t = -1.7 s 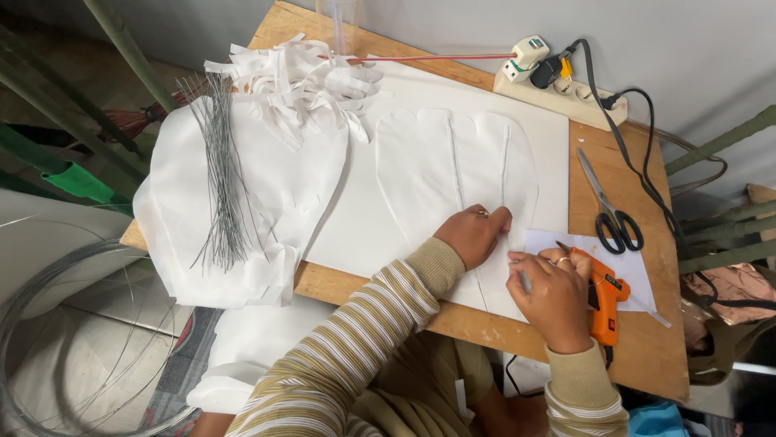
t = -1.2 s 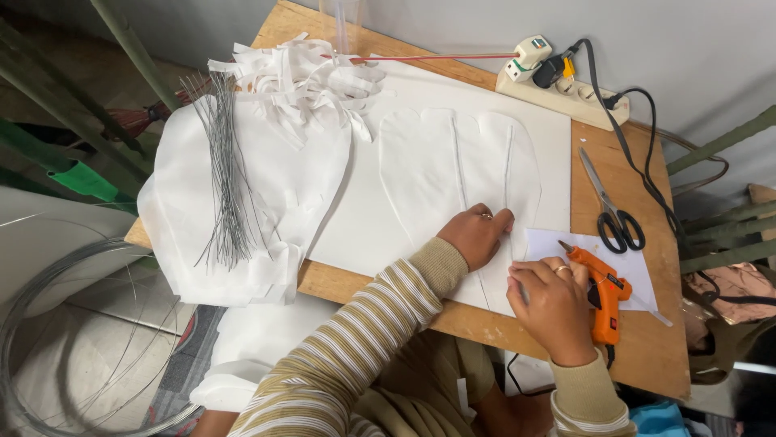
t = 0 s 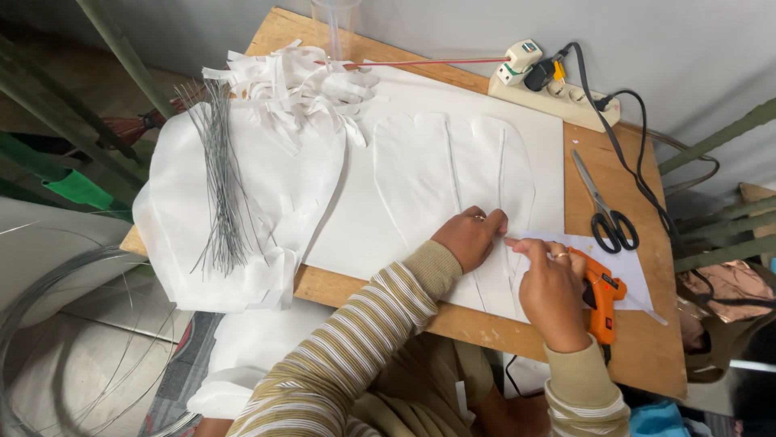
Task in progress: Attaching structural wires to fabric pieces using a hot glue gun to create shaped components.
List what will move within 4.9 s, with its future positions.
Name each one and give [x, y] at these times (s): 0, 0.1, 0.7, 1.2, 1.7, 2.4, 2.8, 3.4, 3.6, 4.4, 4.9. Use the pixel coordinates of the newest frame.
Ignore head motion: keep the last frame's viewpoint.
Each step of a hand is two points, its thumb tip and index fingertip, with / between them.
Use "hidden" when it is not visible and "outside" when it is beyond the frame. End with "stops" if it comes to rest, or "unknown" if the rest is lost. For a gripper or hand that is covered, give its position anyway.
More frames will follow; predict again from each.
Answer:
orange hot glue gun: [603, 288] [603, 288] [603, 288] [603, 288] [603, 288] [603, 288] [603, 288] [603, 288] [604, 282] [600, 294] [579, 297]
left hand: [488, 241]/[494, 232] [489, 240]/[495, 231] [493, 234]/[498, 229] [490, 257]/[494, 249] [498, 272]/[499, 252] [489, 277]/[500, 270] [503, 276]/[512, 263] [504, 266]/[464, 275] [498, 274]/[505, 259] [503, 254]/[495, 255] [501, 252]/[496, 251]
right hand: [537, 271]/[519, 252] [535, 271]/[519, 254] [544, 297]/[521, 276] [558, 300]/[535, 279] [566, 307]/[547, 286] [586, 327]/[572, 310] [578, 326]/[584, 324] [624, 319]/[622, 329] [584, 299]/[608, 308] [593, 320]/[584, 309] [571, 324]/[564, 316]

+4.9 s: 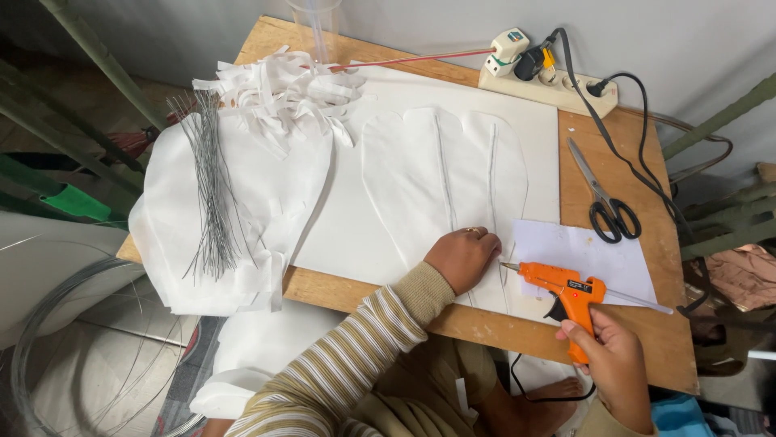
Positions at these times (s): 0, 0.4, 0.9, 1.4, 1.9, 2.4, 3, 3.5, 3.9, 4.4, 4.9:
orange hot glue gun: [572, 294] [569, 291] [570, 290] [572, 289] [578, 291] [576, 289] [580, 296] [616, 284] [604, 276] stops
right hand: [567, 322]/[560, 314] [563, 316]/[557, 313] [564, 317]/[559, 311] [563, 317]/[564, 308] [569, 322]/[571, 310] [568, 322]/[576, 304] [570, 328]/[580, 311] [604, 306]/[599, 310] [614, 292]/[618, 299] [543, 287]/[504, 265] [539, 291]/[503, 279]

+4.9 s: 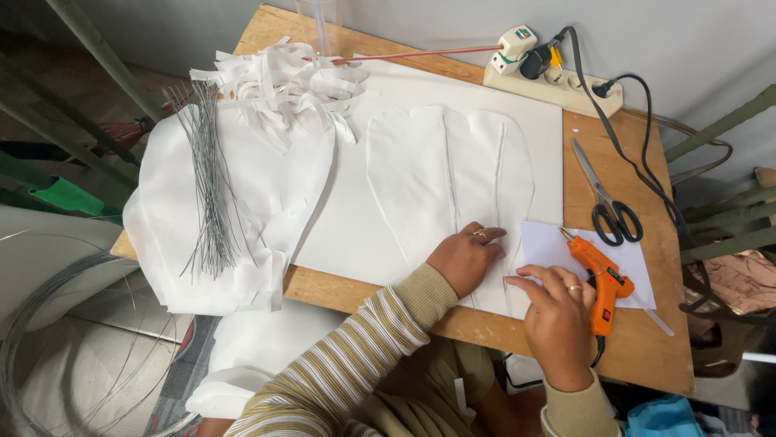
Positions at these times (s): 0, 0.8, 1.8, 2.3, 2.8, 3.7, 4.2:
left hand: [491, 253]/[495, 253] [490, 283]/[498, 280] [510, 309]/[501, 280] [509, 317]/[505, 269] [476, 231]/[493, 221] [498, 296]/[492, 277] [495, 290]/[496, 258]
right hand: [543, 294]/[507, 281] [554, 302]/[543, 282] [588, 311]/[584, 303] [619, 336]/[627, 332] [592, 331]/[579, 325] [501, 315]/[499, 315] [527, 330]/[524, 319]

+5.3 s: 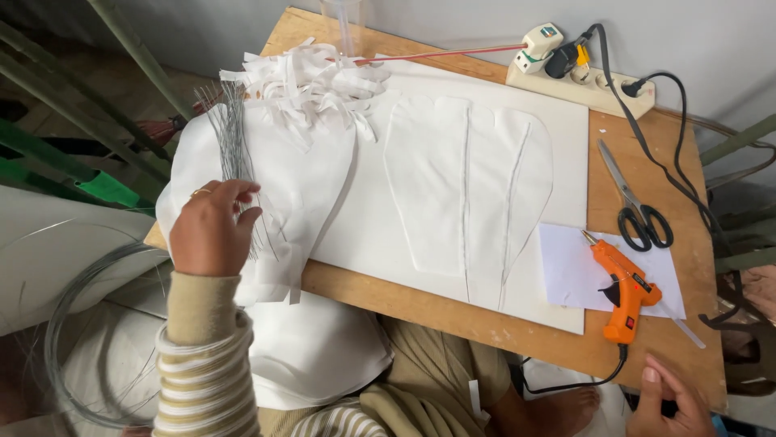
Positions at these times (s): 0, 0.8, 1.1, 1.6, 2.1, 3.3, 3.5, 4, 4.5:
long white fabric strip: hidden [215, 237] [180, 214] [189, 284] [167, 290] [244, 177] [260, 143] [282, 169] [282, 169]
short white fabric strip: hidden [244, 225] [231, 192] [237, 227] hidden hidden hidden hidden [280, 245]
left hand: [253, 210]/[252, 192] [222, 235]/[228, 227] [196, 206]/[201, 209] [169, 281]/[179, 326] [181, 290]/[174, 290] [259, 165]/[255, 172] [236, 122]/[233, 112] [292, 240]/[278, 235] [279, 250]/[270, 250]
right hand: [654, 368]/[651, 358] [652, 363]/[649, 356] [649, 359]/[646, 349] [648, 359]/[644, 351] [641, 354]/[637, 345] [646, 347]/[641, 342] [642, 349]/[638, 342] [644, 334]/[643, 328] [605, 302]/[636, 315]

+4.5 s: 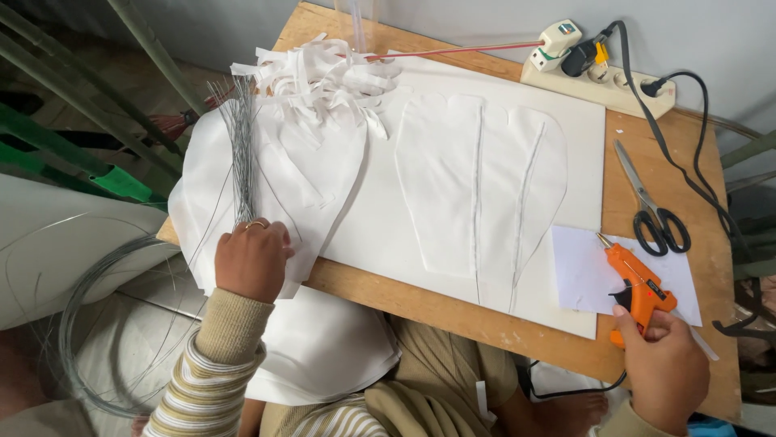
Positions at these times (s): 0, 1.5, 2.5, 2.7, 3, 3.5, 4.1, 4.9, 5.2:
orange hot glue gun: [644, 291] [593, 309] [594, 309] [594, 309] [593, 305] [596, 306] [599, 313] [639, 299] [639, 299]
short white fabric strip: [289, 243] [469, 266] [469, 268] [469, 268] [469, 268] [469, 269] [470, 271] [489, 269] [517, 275]
left hand: [288, 248]/[279, 247] [464, 266]/[467, 266] [462, 270]/[464, 266] [462, 269]/[463, 266] [462, 270]/[463, 267] [463, 270]/[464, 269] [464, 271]/[465, 271] [488, 268]/[479, 260] [509, 280]/[505, 266]
right hand: [618, 307]/[649, 321] [586, 329]/[567, 328] [587, 330]/[570, 330] [586, 330]/[568, 330] [585, 325]/[567, 323] [587, 324]/[569, 323] [590, 333]/[571, 328] [670, 311]/[679, 318] [528, 273]/[530, 265]

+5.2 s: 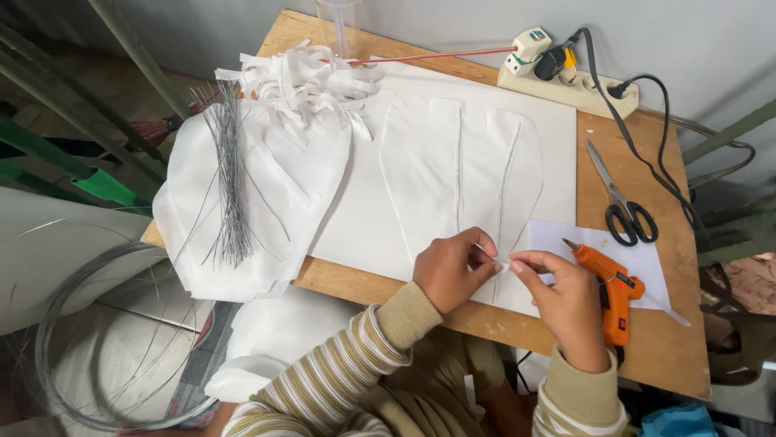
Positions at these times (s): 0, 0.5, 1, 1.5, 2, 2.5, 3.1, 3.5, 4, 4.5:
left hand: [495, 270]/[491, 256] [498, 316]/[495, 288] [489, 340]/[489, 290] [489, 341]/[488, 290] [489, 341]/[489, 290] [490, 341]/[489, 290] [487, 342]/[489, 289] [495, 338]/[484, 294] [497, 326]/[485, 276] [487, 327]/[492, 280]
right hand: [513, 262]/[514, 255] [517, 264]/[515, 262] [503, 261]/[502, 264] [499, 265]/[501, 266] [525, 277]/[502, 265] [519, 292]/[494, 273] [512, 304]/[493, 271] [537, 296]/[504, 268] [543, 299]/[511, 268] [506, 303]/[501, 274]

